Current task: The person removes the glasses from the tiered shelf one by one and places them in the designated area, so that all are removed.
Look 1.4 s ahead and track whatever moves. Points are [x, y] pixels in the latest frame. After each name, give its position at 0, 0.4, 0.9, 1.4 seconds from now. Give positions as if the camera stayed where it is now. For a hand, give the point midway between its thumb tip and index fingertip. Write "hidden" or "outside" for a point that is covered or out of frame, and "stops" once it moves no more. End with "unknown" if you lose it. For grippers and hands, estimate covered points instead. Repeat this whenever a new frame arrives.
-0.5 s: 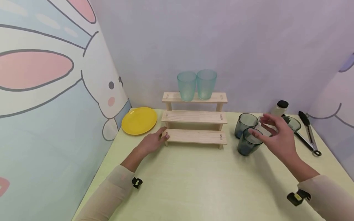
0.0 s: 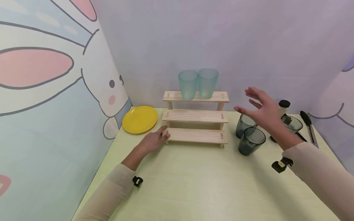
right hand: [244, 97] [230, 84] [216, 77] [208, 72]

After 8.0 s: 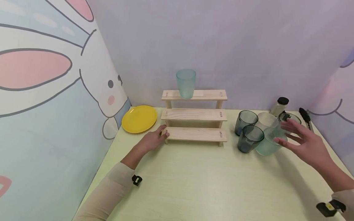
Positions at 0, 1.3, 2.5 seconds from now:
right hand: [284, 131] [242, 95] unknown

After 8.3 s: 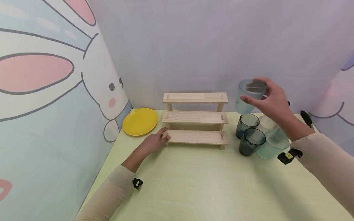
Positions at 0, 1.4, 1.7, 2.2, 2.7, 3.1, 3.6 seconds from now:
frosted light teal glass: [250, 96] [288, 122] [294, 123] [303, 125] [308, 127] [310, 128] [306, 132]
right hand: [250, 88] [290, 115] [298, 115] [309, 115] [313, 117] [315, 117] [311, 124]

